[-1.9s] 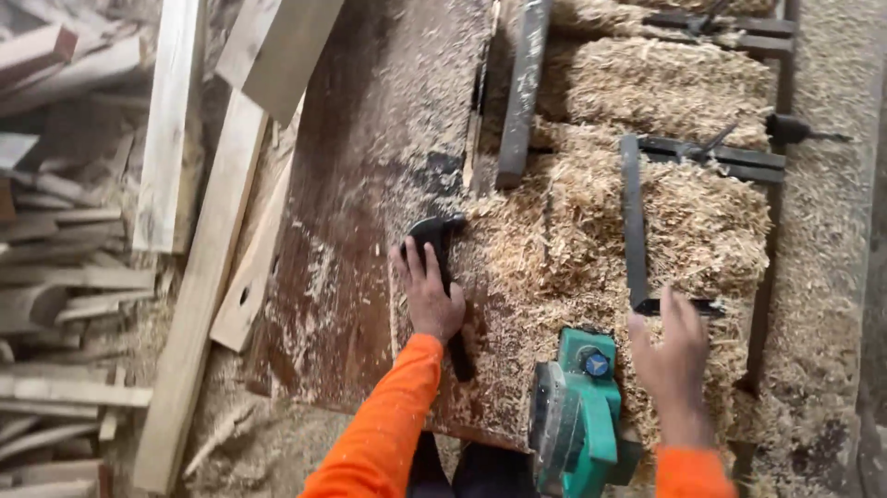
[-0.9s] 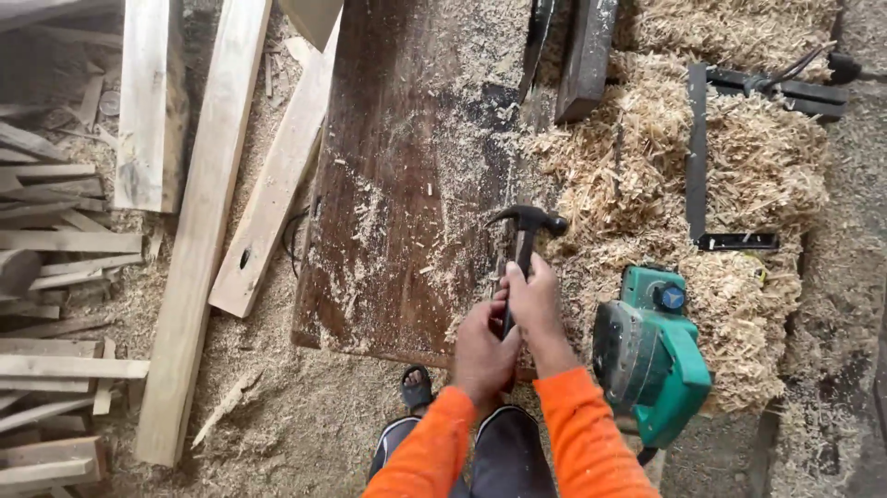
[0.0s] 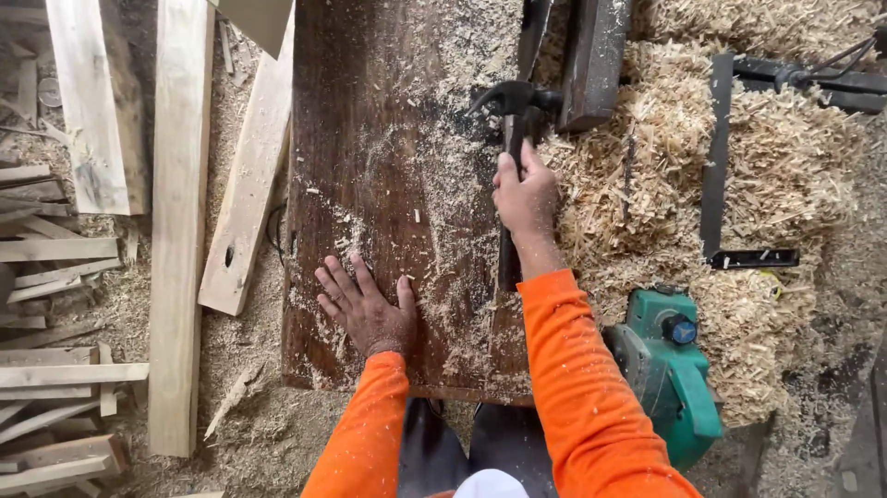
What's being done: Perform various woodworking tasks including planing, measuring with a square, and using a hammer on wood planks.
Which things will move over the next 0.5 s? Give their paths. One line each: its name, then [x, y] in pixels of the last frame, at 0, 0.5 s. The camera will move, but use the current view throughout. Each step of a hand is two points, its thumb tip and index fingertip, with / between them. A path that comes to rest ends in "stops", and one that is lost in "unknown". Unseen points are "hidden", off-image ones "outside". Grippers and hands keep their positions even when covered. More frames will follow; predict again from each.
black claw hammer: [511, 166] [534, 201]
right hand: [503, 158]/[513, 135] [523, 211]/[523, 179]

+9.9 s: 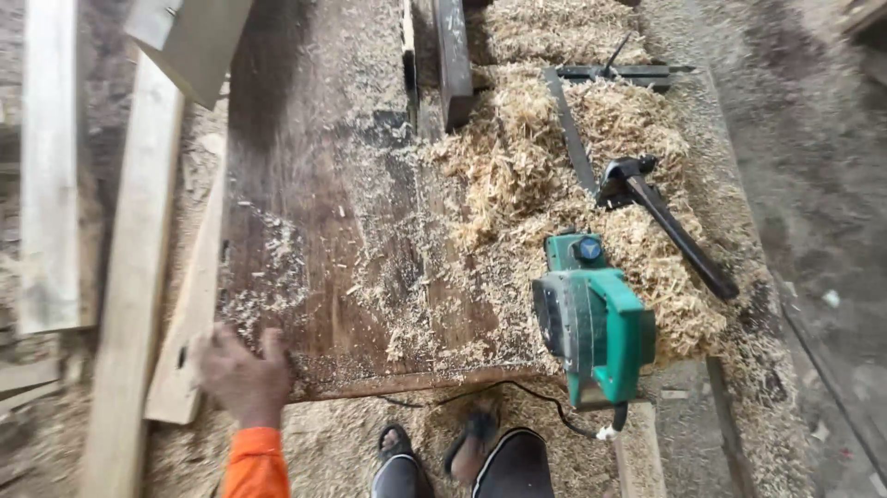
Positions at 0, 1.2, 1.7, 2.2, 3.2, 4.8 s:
metal try square with black handle: [578, 152] [578, 152] [598, 125] [374, 152] [321, 122] hidden
black claw hammer: [665, 219] [665, 219] [665, 219] [665, 219] [665, 219] [413, 186]
thick pale wooden beam: [191, 35] [212, 27] [221, 29] [234, 37] stops
left hand: [271, 327]/[217, 323] [209, 90]/[151, 60] [214, 104]/[153, 76] [380, 169]/[388, 182] [382, 139]/[358, 139] unknown
right hand: [625, 454]/[619, 465] [652, 321]/[708, 313] [600, 171]/[617, 148] [397, 218]/[399, 226] [456, 244]/[479, 235] [405, 195]/[410, 183]

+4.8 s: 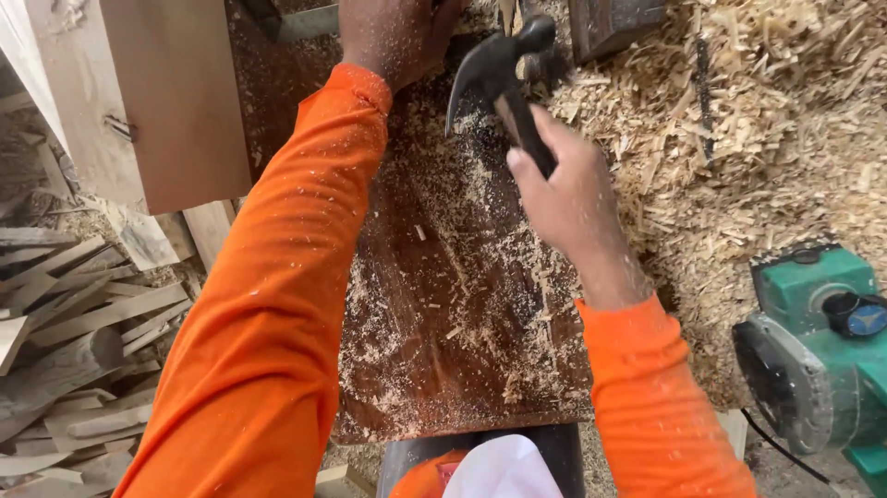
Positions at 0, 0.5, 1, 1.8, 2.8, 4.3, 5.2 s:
metal try square with black handle: hidden hidden [326, 18] outside outside [334, 234] [334, 236]
black claw hammer: [534, 138] [520, 132] [488, 144] [570, 175] [582, 169] [543, 122] [540, 153]
right hand: [523, 161]/[524, 112] [504, 134]/[516, 99] [480, 148]/[492, 101] [542, 180]/[559, 141] [563, 158]/[581, 128] [517, 116]/[537, 85] [526, 153]/[529, 129]

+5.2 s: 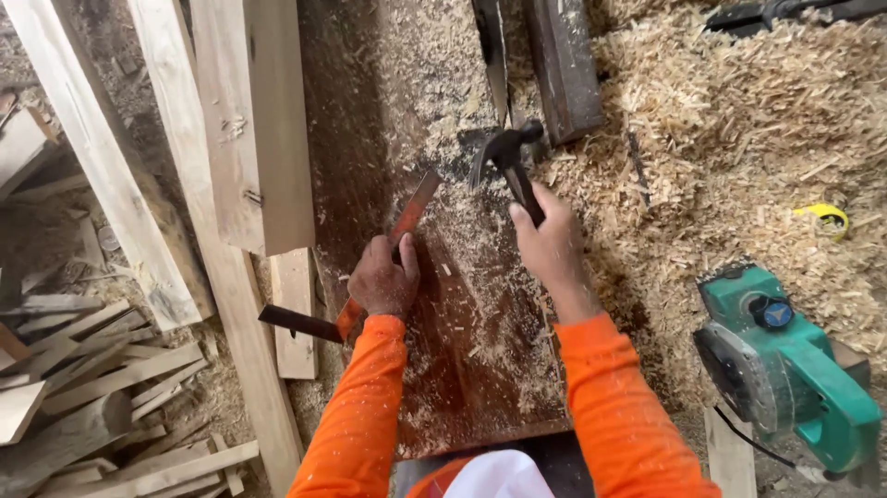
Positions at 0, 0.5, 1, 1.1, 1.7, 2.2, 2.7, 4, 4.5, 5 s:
metal try square with black handle: [374, 273] [386, 159] [386, 115] [386, 114] [412, 211] [632, 283] [789, 230] stops
black claw hammer: [531, 208] [592, 254] [592, 253] [593, 253] [599, 260] outside [799, 274] stops
thick pale wooden beam: [252, 111] [252, 111] [252, 111] [252, 111] [252, 111] [252, 111] [252, 111] [213, 127] [325, 117] [362, 217]
left hand: [405, 234]/[389, 250] [450, 133]/[430, 147] [456, 105]/[430, 114] [456, 104]/[430, 113] [471, 193]/[451, 193] [725, 333]/[719, 297] [567, 197]/[519, 166] [251, 191]/[133, 182] [355, 279]/[303, 293] unknown
right hand: [521, 207]/[522, 191] [572, 251]/[582, 227] [571, 250]/[579, 227] [570, 249]/[578, 226] [570, 249]/[584, 231] outside [844, 252]/[857, 226] [794, 375]/[831, 372] [791, 425]/[789, 394] [699, 299]/[684, 289]

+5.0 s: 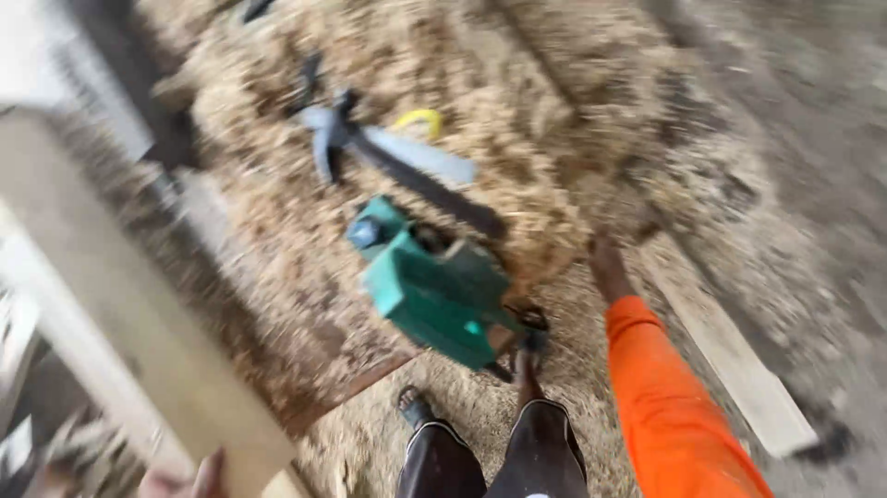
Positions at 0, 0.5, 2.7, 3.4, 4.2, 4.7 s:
thick pale wooden beam: [131, 266] [140, 322] [351, 435] [311, 413] [289, 400] [281, 379]
right hand: [592, 235]/[589, 233] [646, 199]/[616, 220] unknown

